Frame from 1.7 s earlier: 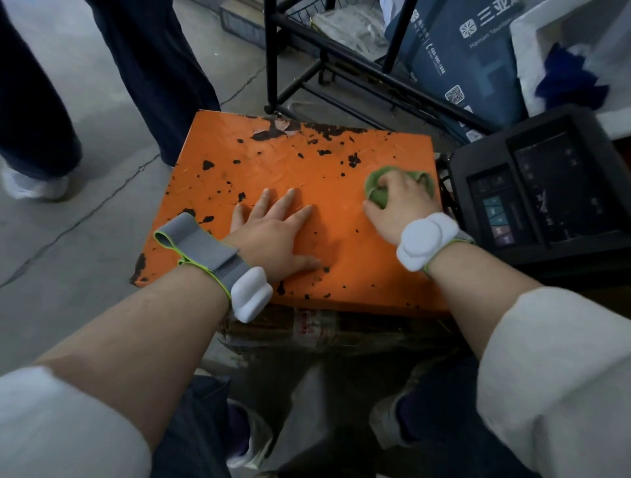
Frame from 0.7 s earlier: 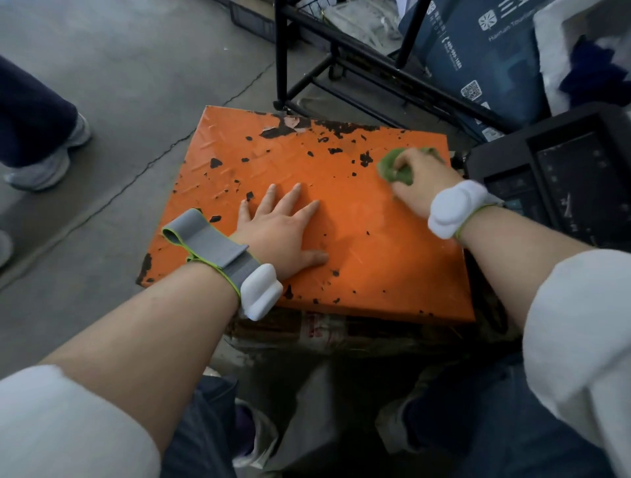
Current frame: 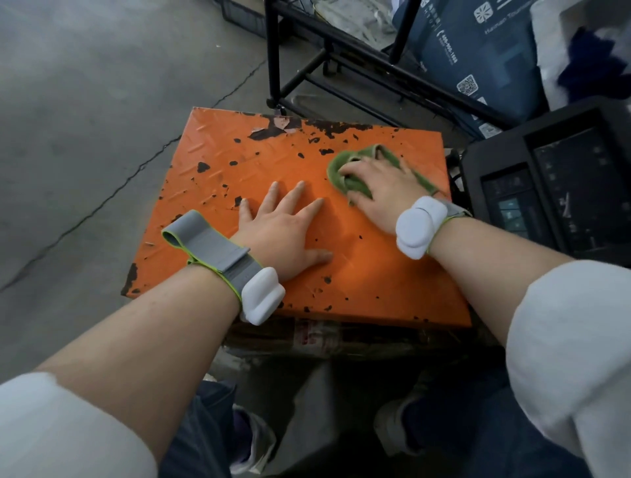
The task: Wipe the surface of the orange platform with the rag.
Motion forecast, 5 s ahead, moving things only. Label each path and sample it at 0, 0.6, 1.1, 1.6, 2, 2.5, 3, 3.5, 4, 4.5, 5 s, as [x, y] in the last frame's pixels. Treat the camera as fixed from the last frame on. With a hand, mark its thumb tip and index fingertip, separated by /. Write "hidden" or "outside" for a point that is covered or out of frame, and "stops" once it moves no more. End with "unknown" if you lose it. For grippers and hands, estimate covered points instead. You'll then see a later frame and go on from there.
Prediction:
green rag: [363, 168] [414, 143] [427, 134] [433, 165] [442, 214] [424, 273] [423, 302] [400, 310] [411, 317] [432, 322] [421, 321]
left hand: [334, 249]/[323, 190] [341, 245]/[331, 191] [342, 246]/[335, 189] [342, 247]/[335, 190] [344, 247]/[335, 185] [349, 295]/[342, 223] [333, 334]/[327, 262] [311, 311]/[320, 258] [305, 302]/[312, 255] [301, 300]/[313, 255] [297, 302]/[306, 253]
right hand: [349, 188]/[341, 165] [405, 157]/[410, 137] [425, 142]/[430, 124] [432, 166]/[438, 152] [438, 223]/[452, 195] [402, 296]/[420, 256] [415, 322]/[420, 293] [391, 340]/[397, 315] [409, 343]/[413, 322] [424, 347]/[428, 328] [418, 340]/[421, 324]

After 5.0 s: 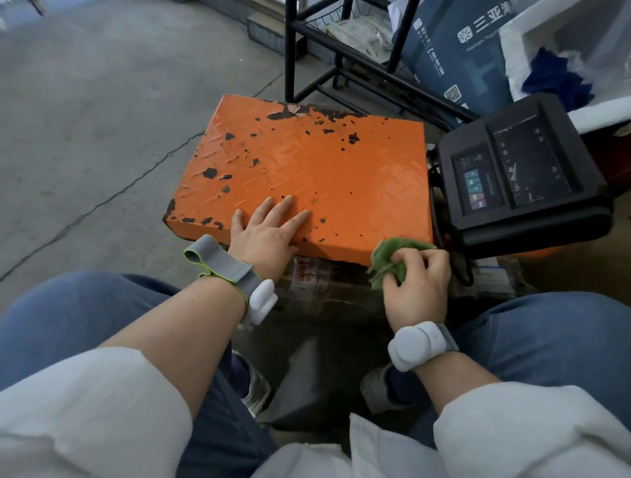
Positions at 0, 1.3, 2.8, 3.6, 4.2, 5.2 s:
green rag: [394, 257] [362, 245] [344, 233] [325, 227] [325, 229] [333, 234]
left hand: [296, 239]/[306, 200] [282, 235]/[294, 194] [276, 239]/[273, 191] [269, 237]/[274, 189] [230, 226]/[252, 185] [236, 229]/[254, 183]
right hand: [392, 273]/[394, 260] [352, 270]/[340, 260] [337, 259]/[326, 260] [312, 252]/[306, 254] [317, 251]/[308, 254] [318, 252]/[310, 256]

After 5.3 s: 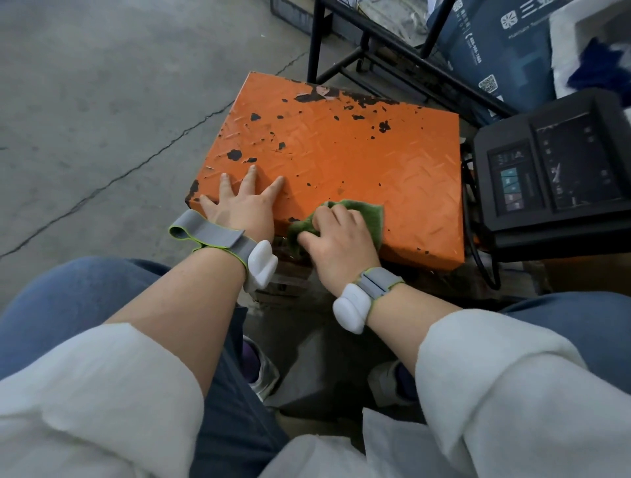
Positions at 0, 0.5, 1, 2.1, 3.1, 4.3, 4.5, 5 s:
green rag: [343, 220] [357, 225] [350, 224] [321, 217] [305, 234] [248, 223] [289, 235] [303, 241]
left hand: [257, 215]/[280, 167] [244, 213]/[251, 165] [241, 210]/[249, 166] [293, 217]/[280, 229] [282, 227]/[267, 232] [218, 224]/[204, 220] [260, 230]/[245, 224] [278, 234]/[263, 227]
right hand: [319, 239]/[313, 245] [338, 244]/[334, 249] [332, 243]/[324, 246] [307, 234]/[297, 206] [339, 213]/[348, 182] stops

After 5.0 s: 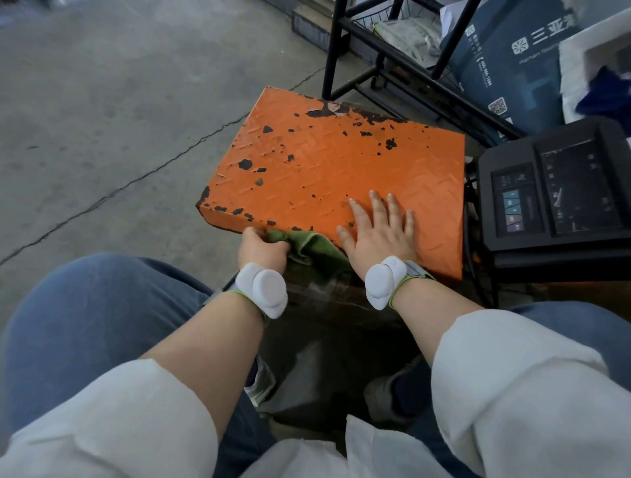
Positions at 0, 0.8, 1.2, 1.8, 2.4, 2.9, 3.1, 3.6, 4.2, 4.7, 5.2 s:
green rag: [306, 249] [236, 220] [225, 195] [222, 208] [216, 209] [218, 210] [221, 204] [219, 205] [222, 196] [228, 181] [236, 167]
left hand: [281, 242]/[268, 234] [199, 214]/[191, 208] [183, 178]/[182, 166] [212, 172]/[209, 179] [194, 182]/[199, 189] [196, 183]/[199, 194] [206, 172]/[203, 168] [204, 177]/[205, 181] [207, 165]/[209, 170] [219, 148]/[219, 148] [228, 133]/[229, 136]
right hand: [340, 226]/[353, 196] [341, 225]/[353, 195] [342, 213]/[350, 195] [277, 196]/[284, 170] [265, 163]/[279, 135] [272, 166]/[289, 142] stops

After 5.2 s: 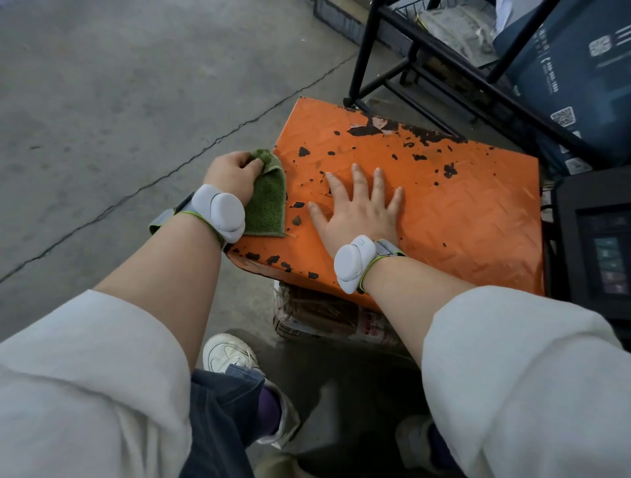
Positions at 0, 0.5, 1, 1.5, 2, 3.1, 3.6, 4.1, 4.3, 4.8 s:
green rag: [265, 194] [274, 189] [278, 184] [283, 180] [285, 169] [295, 149] [290, 150] [270, 172] [295, 146] [278, 165]
left hand: [259, 156]/[258, 156] [272, 153]/[272, 141] [273, 153]/[271, 142] [279, 150]/[274, 136] [294, 142]/[276, 131] [301, 129]/[287, 122] [297, 132]/[282, 135] [282, 149]/[260, 164] [300, 126]/[288, 116] [287, 141]/[277, 146]
right hand: [311, 200]/[329, 170] [312, 201]/[329, 169] [311, 202]/[328, 169] [312, 201]/[330, 169] [336, 177]/[358, 145] [353, 164]/[373, 138] stops

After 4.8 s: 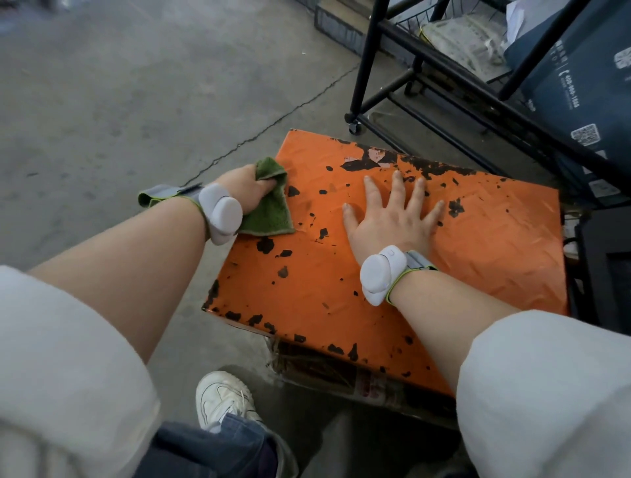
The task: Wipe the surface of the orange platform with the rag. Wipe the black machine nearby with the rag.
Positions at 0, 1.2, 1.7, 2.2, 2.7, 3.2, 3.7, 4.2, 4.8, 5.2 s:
green rag: [269, 200] [309, 154] [280, 215] [326, 235] [604, 267] outside outside outside outside outside
left hand: [277, 176]/[268, 179] [305, 137]/[302, 122] [274, 203]/[276, 167] [307, 242]/[296, 229] outside/[615, 215] outside outside outside outside outside
right hand: [348, 202]/[370, 172] [346, 203]/[369, 173] [351, 203]/[370, 172] [490, 264]/[499, 228] outside outside outside outside outside outside

